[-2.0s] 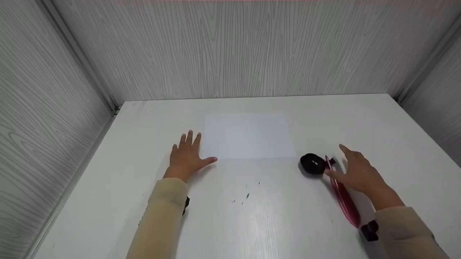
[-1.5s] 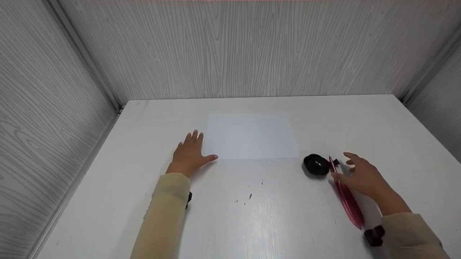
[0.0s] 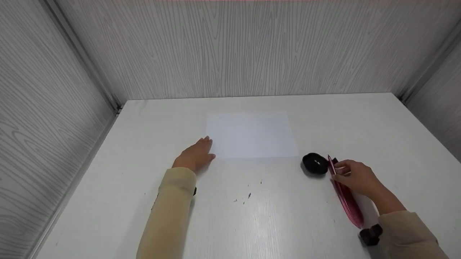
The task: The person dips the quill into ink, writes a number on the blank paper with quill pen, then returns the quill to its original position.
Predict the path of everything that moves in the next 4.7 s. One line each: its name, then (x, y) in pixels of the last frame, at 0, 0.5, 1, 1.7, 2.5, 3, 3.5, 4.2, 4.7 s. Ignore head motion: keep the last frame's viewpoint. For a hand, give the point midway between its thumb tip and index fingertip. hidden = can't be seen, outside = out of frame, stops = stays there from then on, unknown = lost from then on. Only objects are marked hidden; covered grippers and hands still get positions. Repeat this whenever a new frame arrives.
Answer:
dark pink feather quill pen: (344, 193) (345, 193) (348, 192) (347, 192) (340, 188) (352, 171) (367, 158) (360, 158) (358, 158)
white sheet of paper: (251, 135) (249, 137) (247, 139) (245, 147) (248, 153) (250, 157) (250, 160) stops
right hand: (329, 168) (330, 168) (331, 165) (330, 163) (328, 162) (328, 158) (328, 150) (326, 155) (326, 157)

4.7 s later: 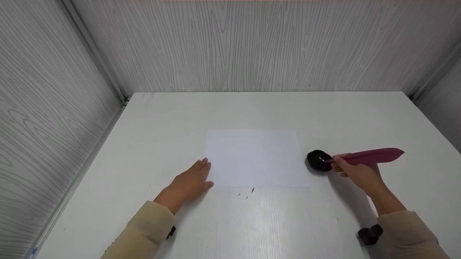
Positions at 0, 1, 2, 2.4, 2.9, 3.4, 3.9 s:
dark pink feather quill pen: (364, 157) (361, 140) (321, 140) (313, 142) (310, 142) (307, 144) (304, 147)
right hand: (331, 155) (324, 133) (294, 137) (289, 139) (287, 141) (284, 144) (279, 149)

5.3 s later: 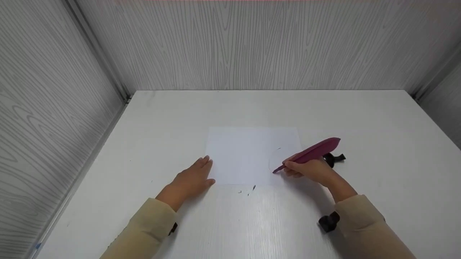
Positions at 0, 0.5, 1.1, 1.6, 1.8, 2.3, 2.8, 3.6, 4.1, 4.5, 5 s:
dark pink feather quill pen: (308, 155) (316, 157) (323, 155) (325, 154) (326, 153) (323, 151) (318, 148) (309, 147) (305, 148) (302, 149) (308, 147)
right hand: (282, 161) (289, 163) (296, 161) (298, 157) (298, 156) (297, 152) (292, 149) (284, 149) (279, 150) (277, 153) (280, 148)

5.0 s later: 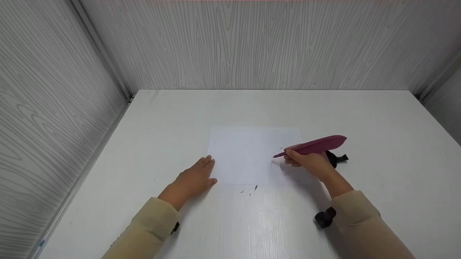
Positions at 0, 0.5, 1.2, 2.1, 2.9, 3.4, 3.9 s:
dark pink feather quill pen: (310, 147) (328, 144) (351, 146) (375, 151) (383, 156) (362, 179) (357, 189)
right hand: (282, 148) (297, 136) (317, 136) (339, 141) (346, 146) (345, 163) (345, 169)

